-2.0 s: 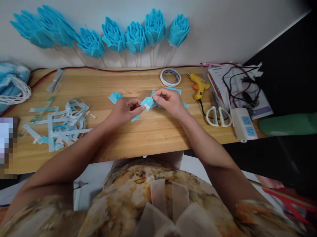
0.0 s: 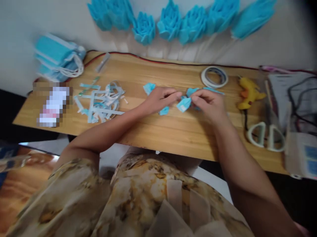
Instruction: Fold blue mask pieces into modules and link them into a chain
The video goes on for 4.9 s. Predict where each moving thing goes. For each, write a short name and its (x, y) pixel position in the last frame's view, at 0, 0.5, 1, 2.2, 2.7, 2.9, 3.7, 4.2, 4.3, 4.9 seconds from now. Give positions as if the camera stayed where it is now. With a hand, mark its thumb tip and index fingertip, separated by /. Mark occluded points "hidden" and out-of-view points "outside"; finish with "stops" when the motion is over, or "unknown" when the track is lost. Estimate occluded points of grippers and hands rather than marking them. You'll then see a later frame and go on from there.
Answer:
folded blue mask module: (184, 104) (186, 102) (183, 94) (187, 94) (185, 96) (186, 96) (186, 94) (186, 95) (186, 95) (185, 92)
small white tape backing strip: (182, 107) (183, 107) (181, 98) (185, 97) (184, 97) (184, 98) (182, 99) (183, 100) (183, 100) (182, 97)
left hand: (185, 95)/(174, 106) (184, 105)/(177, 107) (183, 97)/(174, 101) (182, 101)/(179, 103) (176, 101)/(175, 104) (177, 101)/(176, 105) (186, 91)/(179, 95) (189, 101)/(175, 104) (186, 100)/(175, 104) (182, 92)/(174, 96)
right hand: (189, 98)/(190, 103) (190, 95)/(190, 102) (184, 100)/(186, 104) (183, 100)/(189, 105) (184, 102)/(189, 106) (185, 102)/(190, 107) (185, 101)/(189, 106) (182, 102)/(192, 107) (182, 101)/(191, 106) (185, 99)/(188, 104)

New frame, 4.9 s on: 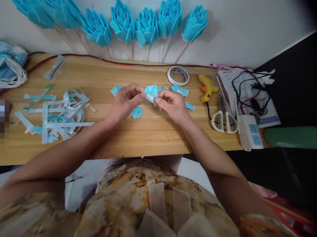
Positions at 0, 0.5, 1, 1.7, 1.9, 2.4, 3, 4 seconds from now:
folded blue mask module: (151, 93) (154, 95) (153, 97) (153, 97) (153, 97) (154, 91) (154, 91) (139, 108)
small white tape backing strip: (150, 97) (151, 99) (150, 101) (150, 101) (150, 101) (136, 84) hidden hidden
left hand: (148, 93)/(142, 98) (149, 101)/(150, 102) (146, 102)/(147, 105) (146, 101)/(147, 104) (147, 102)/(147, 104) (129, 83)/(130, 87) (57, 105)/(66, 110) (138, 111)/(132, 118)
right hand: (152, 99)/(157, 104) (153, 101)/(157, 105) (153, 102)/(157, 106) (154, 103)/(157, 106) (154, 102)/(157, 107) (157, 97)/(160, 102) (155, 97)/(157, 101) (148, 101)/(145, 103)

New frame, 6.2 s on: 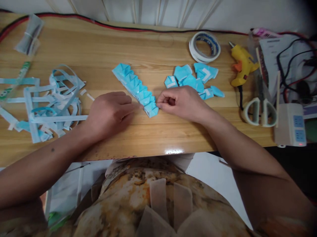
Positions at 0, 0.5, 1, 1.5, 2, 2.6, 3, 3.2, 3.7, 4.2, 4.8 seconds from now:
left hand: (133, 109)/(137, 112) (135, 110)/(142, 110) (134, 110)/(141, 111) (135, 110)/(142, 110) (135, 111)/(142, 110) (137, 113)/(143, 111) (136, 113)/(144, 111) (135, 113)/(143, 112) (137, 113)/(143, 110) (139, 118)/(145, 120) (139, 119)/(146, 118)
right hand: (159, 104)/(158, 106) (159, 104)/(158, 106) (156, 102)/(149, 107) (166, 95)/(153, 103) (160, 96)/(151, 106) (162, 95)/(150, 106) (165, 91)/(153, 105) (163, 93)/(156, 107) (167, 107)/(156, 116) (168, 107)/(157, 117) (170, 98)/(155, 105)

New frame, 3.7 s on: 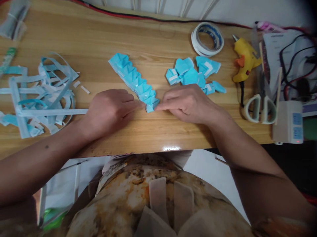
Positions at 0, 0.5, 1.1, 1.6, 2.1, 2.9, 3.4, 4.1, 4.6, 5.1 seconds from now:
left hand: (135, 107)/(142, 105) (138, 113)/(143, 115) (137, 114)/(144, 114) (131, 106)/(142, 107) (132, 106)/(141, 107) (132, 106)/(140, 108) (134, 107)/(141, 108) (133, 106)/(142, 107) (133, 106)/(141, 106) (131, 104)/(140, 107)
right hand: (167, 101)/(155, 111) (168, 102)/(156, 113) (170, 92)/(155, 100) (165, 93)/(156, 103) (157, 92)/(148, 100) (155, 93)/(148, 101) (158, 90)/(147, 98) (161, 91)/(151, 101) (154, 96)/(145, 103) (161, 91)/(148, 100)

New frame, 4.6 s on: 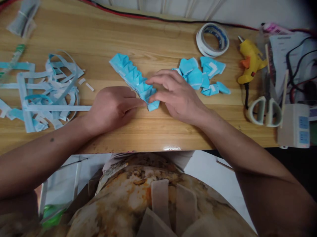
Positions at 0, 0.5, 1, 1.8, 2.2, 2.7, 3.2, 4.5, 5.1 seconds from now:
right hand: (158, 95)/(149, 102) (165, 90)/(151, 99) (163, 91)/(150, 99) (173, 86)/(160, 101) (167, 89)/(158, 102) (168, 89)/(158, 101) (164, 89)/(153, 100) (167, 89)/(158, 103) (170, 86)/(159, 100)

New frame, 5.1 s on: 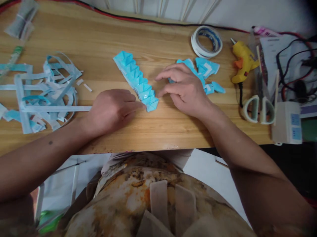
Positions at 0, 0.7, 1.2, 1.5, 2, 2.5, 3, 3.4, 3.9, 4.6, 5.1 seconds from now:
folded blue mask module: (152, 105) (150, 104) (150, 104) (150, 104) (150, 104) (149, 110) (145, 120) (146, 121) (144, 119) (138, 117) (139, 120)
chain of blue folded modules: (135, 78) (135, 78) (135, 78) (135, 78) (135, 85) (145, 82) (142, 90) (143, 90) (137, 88) (137, 82) (138, 87)
left hand: (134, 107)/(142, 110) (136, 107)/(144, 107) (97, 33)/(107, 45) (105, 42)/(110, 37) (113, 35)/(113, 27) (137, 40)/(139, 55) (143, 57)/(135, 76) (139, 61)/(135, 77) (133, 54)/(131, 73) (136, 56)/(133, 72) (140, 58)/(135, 74)
right hand: (166, 85)/(157, 100) (174, 85)/(160, 87) (154, 56)/(143, 57) (133, 53)/(130, 59) (128, 56)/(127, 60) (152, 43)/(152, 47) (142, 38)/(149, 63) (152, 29)/(160, 67) (139, 57)/(154, 72) (140, 67)/(150, 71) (140, 65)/(146, 72)

